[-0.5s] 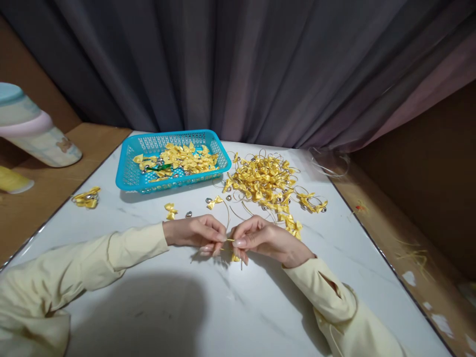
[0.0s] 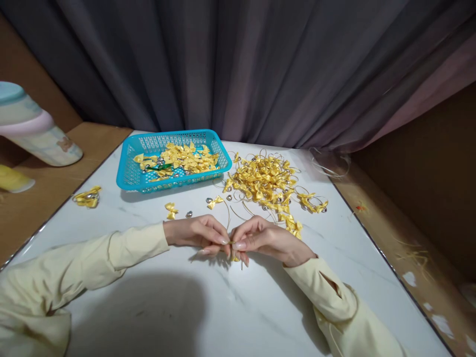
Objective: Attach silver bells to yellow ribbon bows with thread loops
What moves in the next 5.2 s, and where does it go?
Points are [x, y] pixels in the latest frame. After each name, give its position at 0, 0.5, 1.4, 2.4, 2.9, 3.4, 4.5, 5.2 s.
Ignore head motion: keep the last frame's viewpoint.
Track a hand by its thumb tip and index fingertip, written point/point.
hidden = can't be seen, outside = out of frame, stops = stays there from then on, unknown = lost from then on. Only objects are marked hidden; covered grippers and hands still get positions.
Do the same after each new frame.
left hand: [226, 242]/[227, 255] [223, 246]/[225, 254] [227, 242]/[222, 254] [229, 240]/[223, 253] [228, 246]/[225, 257] [228, 245]/[222, 259] [229, 241]/[225, 253] [249, 224]/[252, 223]
right hand: [237, 249]/[234, 251] [237, 251]/[230, 252] [235, 248]/[228, 248] [234, 246]/[228, 249] [236, 248]/[229, 252] [235, 250]/[229, 254] [233, 244]/[230, 248] [273, 233]/[258, 239]

